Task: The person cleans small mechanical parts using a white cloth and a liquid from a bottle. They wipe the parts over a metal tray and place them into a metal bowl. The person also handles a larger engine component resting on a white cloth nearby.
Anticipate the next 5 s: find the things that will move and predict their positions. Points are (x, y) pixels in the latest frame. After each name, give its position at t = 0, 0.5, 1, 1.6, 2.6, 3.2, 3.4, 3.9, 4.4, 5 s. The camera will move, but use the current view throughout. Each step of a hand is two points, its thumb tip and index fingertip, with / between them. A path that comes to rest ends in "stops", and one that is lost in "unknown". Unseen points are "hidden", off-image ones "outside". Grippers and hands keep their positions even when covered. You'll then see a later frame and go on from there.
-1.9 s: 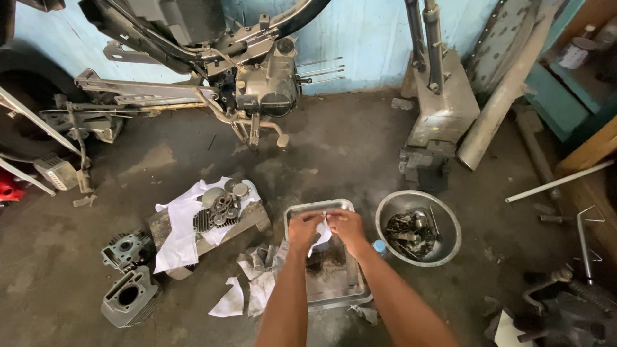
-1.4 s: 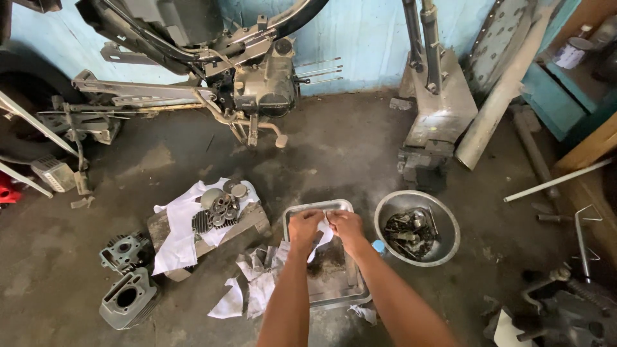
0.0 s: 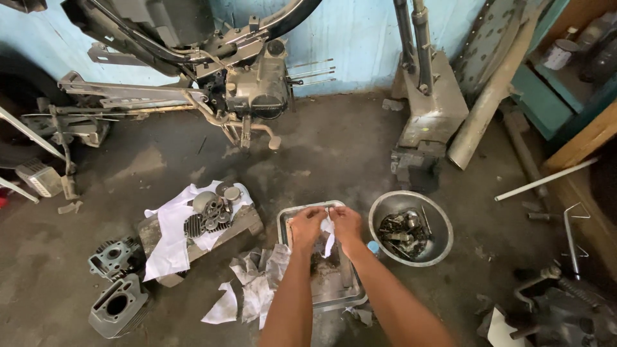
right hand: (331, 209)/(332, 210) (332, 216)/(330, 207) (329, 211)/(330, 206) (333, 213)/(333, 209) (330, 214)/(331, 209) (330, 220)/(330, 211) (331, 219)/(329, 212) (329, 225)/(328, 215) (327, 225)/(326, 217) (330, 220)/(331, 213)

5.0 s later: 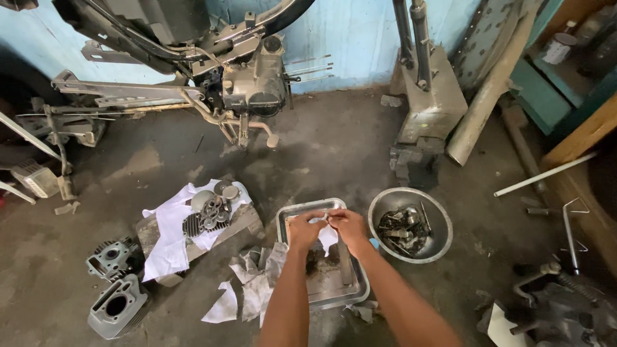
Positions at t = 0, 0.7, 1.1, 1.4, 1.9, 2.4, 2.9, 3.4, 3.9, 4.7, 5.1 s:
small white wiping cloth: (328, 237) (327, 241) (326, 241) (329, 238) (330, 237) (329, 245) (320, 242) (317, 244) stops

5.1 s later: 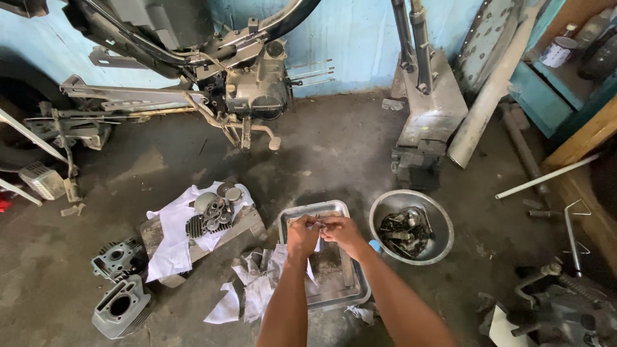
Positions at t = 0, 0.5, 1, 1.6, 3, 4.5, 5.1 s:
right hand: (324, 229)/(321, 219) (325, 225)/(324, 219) (327, 220)/(326, 217) (328, 222)/(326, 216) (332, 222)/(328, 218) (327, 225)/(324, 221) (321, 216)/(323, 216)

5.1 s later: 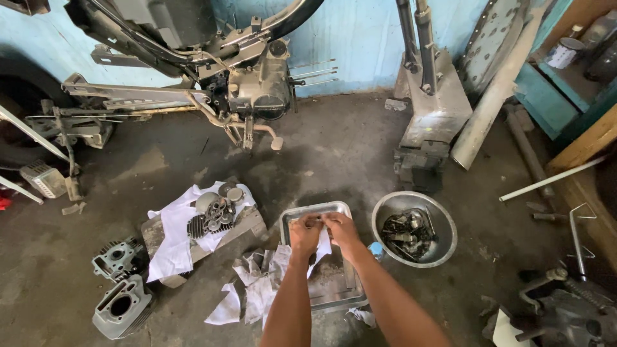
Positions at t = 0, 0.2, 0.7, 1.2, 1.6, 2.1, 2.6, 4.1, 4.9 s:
small white wiping cloth: (323, 243) (324, 247) (324, 243) (326, 241) (326, 242) (316, 248) (312, 244) (288, 257) (298, 260)
small metal part: (319, 221) (317, 222) (318, 222) (319, 221) (313, 227) (296, 240) (269, 237) (201, 219) hidden
left hand: (322, 223)/(320, 218) (317, 220)/(316, 217) (318, 223)/(315, 222) (320, 223)/(317, 221) (317, 230)/(316, 227) (300, 241)/(301, 237) (275, 239)/(276, 237) (201, 223)/(206, 221) (196, 223)/(196, 220)
right hand: (322, 215)/(324, 216) (317, 230)/(318, 216) (318, 229)/(319, 222) (323, 224)/(322, 220) (326, 226)/(327, 223) (312, 233)/(314, 228) (311, 232)/(312, 228) (290, 255)/(293, 254) (299, 255)/(301, 250)

